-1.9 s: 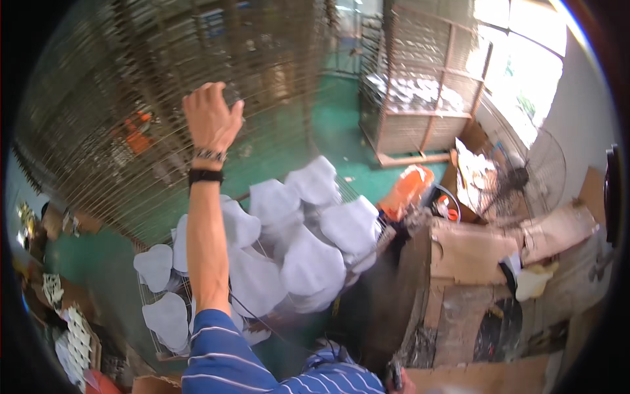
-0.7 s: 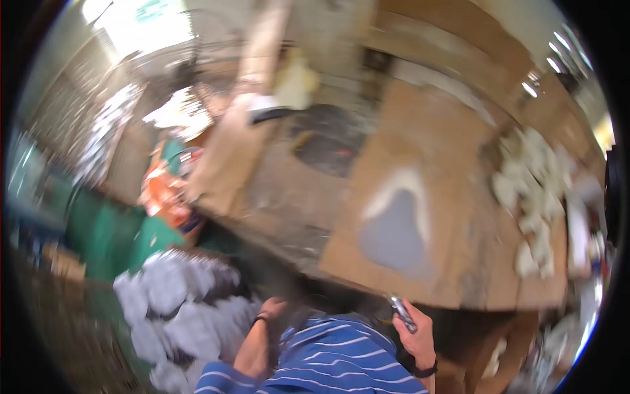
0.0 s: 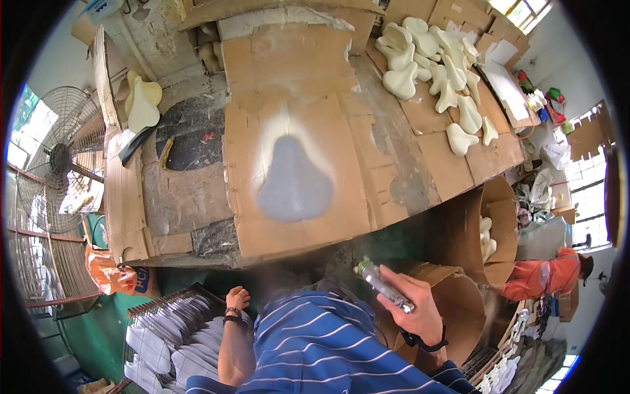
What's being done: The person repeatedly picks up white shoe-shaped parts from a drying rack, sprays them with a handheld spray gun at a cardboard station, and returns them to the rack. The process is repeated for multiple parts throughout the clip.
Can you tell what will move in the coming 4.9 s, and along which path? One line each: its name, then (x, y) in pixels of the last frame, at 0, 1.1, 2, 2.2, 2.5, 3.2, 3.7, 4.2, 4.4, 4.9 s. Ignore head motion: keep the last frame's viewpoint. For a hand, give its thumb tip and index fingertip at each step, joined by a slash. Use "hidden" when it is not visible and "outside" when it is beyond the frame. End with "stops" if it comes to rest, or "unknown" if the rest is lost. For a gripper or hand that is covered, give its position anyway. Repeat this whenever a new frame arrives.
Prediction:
silver spray gun with green collar: (384, 286) (380, 264) (384, 280) (393, 273) (392, 280) (400, 300) (415, 281) (416, 255) (417, 245) (405, 246)
left hand: (244, 290)/(241, 286) (245, 294)/(244, 290) (248, 297)/(248, 293) (249, 301)/(249, 299) (249, 300)/(250, 299) (246, 280)/(244, 276) (266, 214)/(260, 208) (264, 214)/(258, 204) (260, 205)/(257, 204) (266, 195)/(264, 192)
right hand: (383, 297)/(384, 268) (373, 275)/(379, 242) (380, 292)/(383, 261) (386, 287)/(392, 256) (389, 292)/(393, 260) (398, 310)/(401, 285) (406, 294)/(413, 267) (411, 268)/(416, 238) (413, 257)/(416, 229) (401, 256)/(403, 230)

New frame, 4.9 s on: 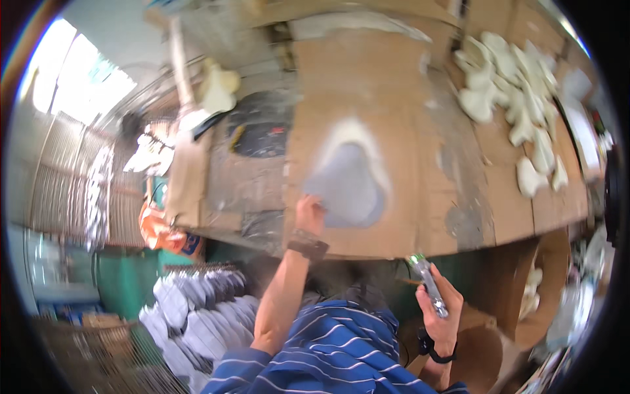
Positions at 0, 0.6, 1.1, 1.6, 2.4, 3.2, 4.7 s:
silver spray gun with green collar: (429, 285) (312, 283) (263, 292) (241, 304) (378, 333) (398, 327) (402, 329)
grey saddle-shaped fabric piece: (345, 185) (169, 269) (125, 299) (149, 321) stops
left hand: (317, 197)/(317, 192) (156, 283)/(151, 263) (119, 318)/(116, 310) (152, 318)/(153, 314) (270, 287)/(267, 280) (274, 296)/(275, 294) (277, 292)/(277, 290)
right hand: (421, 294)/(432, 268) (311, 295)/(308, 279) (266, 304)/(258, 285) (240, 311)/(237, 293) (372, 343)/(386, 317) (391, 337)/(403, 310) (394, 340)/(408, 312)

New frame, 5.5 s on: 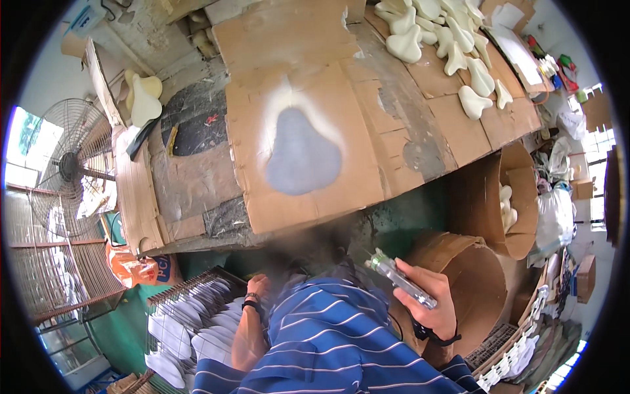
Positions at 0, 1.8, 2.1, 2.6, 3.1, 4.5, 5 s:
silver spray gun with green collar: (402, 280) (412, 262) (373, 253) (310, 248) (267, 272) (303, 267) (372, 278)
grey saddle-shaped fabric piece: (302, 157) (296, 128) (131, 238) outside outside outside hidden
left hand: (266, 278)/(266, 276) (255, 133)/(254, 124) (152, 244)/(142, 214) (170, 388)/(157, 379) outside (182, 332)/(179, 316) (231, 259)/(234, 250)
right hand: (400, 289)/(403, 258) (403, 273)/(412, 244) (370, 265)/(366, 240) (312, 256)/(302, 242) (267, 279)/(253, 266) (308, 276)/(292, 259) (368, 292)/(368, 261)

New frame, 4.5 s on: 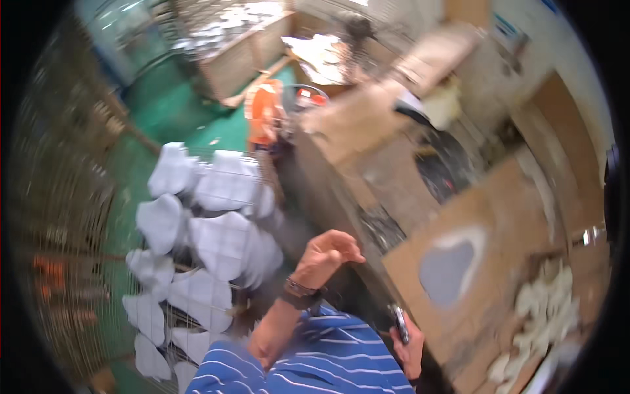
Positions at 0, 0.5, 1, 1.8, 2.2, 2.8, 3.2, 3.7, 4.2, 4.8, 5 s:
silver spray gun with green collar: (401, 324) (430, 374) (442, 385) (436, 389) (459, 370) (456, 379) (452, 382) outside (449, 385) outside outside
left hand: (342, 249)/(354, 239) (386, 262)/(387, 259) (303, 267)/(302, 268) (317, 266)/(315, 264) (318, 267)/(317, 265) (319, 270)/(318, 267) (321, 269)/(319, 267) (323, 271)/(321, 269) (326, 271)/(324, 270) (398, 260)/(397, 256) (398, 244)/(400, 238)
right hand: (394, 330)/(403, 313) (420, 377)/(439, 366) (433, 388)/(454, 377) (426, 393)/(447, 380) (450, 372)/(473, 362) (446, 381)/(469, 371) (439, 386)/(462, 374) outside/(451, 386) (438, 387)/(461, 377) outside/(449, 389) outside/(448, 391)

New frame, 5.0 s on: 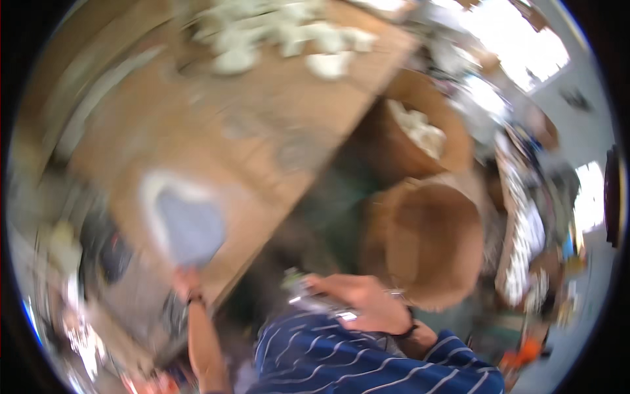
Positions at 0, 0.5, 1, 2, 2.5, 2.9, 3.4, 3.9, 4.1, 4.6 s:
silver spray gun with green collar: (317, 296) hidden hidden (260, 241) (247, 216) (242, 210) (241, 220) (245, 220) (247, 220) (250, 220)
grey saddle-shaped fabric piece: (190, 227) hidden hidden outside outside outside outside stops
left hand: (191, 272)/(186, 268) (194, 198)/(182, 194) (204, 177)/(191, 175) outside outside outside outside outside outside outside
right hand: (337, 315)/(310, 274) (337, 295)/(335, 270) (346, 279)/(343, 266) (264, 253)/(259, 245) (254, 215)/(255, 213) (240, 220)/(246, 215) (239, 228)/(244, 224) (244, 238)/(247, 236) (243, 239)/(246, 237) (256, 221)/(257, 223)

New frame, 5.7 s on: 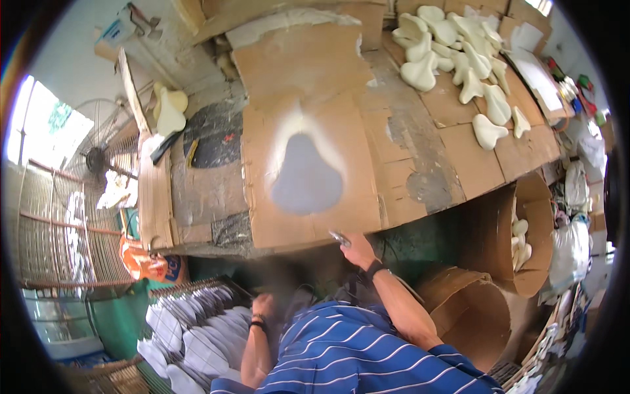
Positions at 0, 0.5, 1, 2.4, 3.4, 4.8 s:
silver spray gun with green collar: (340, 238) (371, 312) (364, 312) (368, 275) (375, 300) (413, 300)
left hand: (272, 299)/(271, 298) (270, 302)/(271, 300) (265, 302)/(266, 300) (263, 299)/(265, 297) (264, 292)/(266, 291) (279, 209)/(275, 203)
right hand: (342, 246)/(342, 239) (367, 322)/(374, 294) (360, 321)/(363, 291) (364, 287)/(368, 254) (376, 315)/(375, 276) (406, 317)/(414, 280)

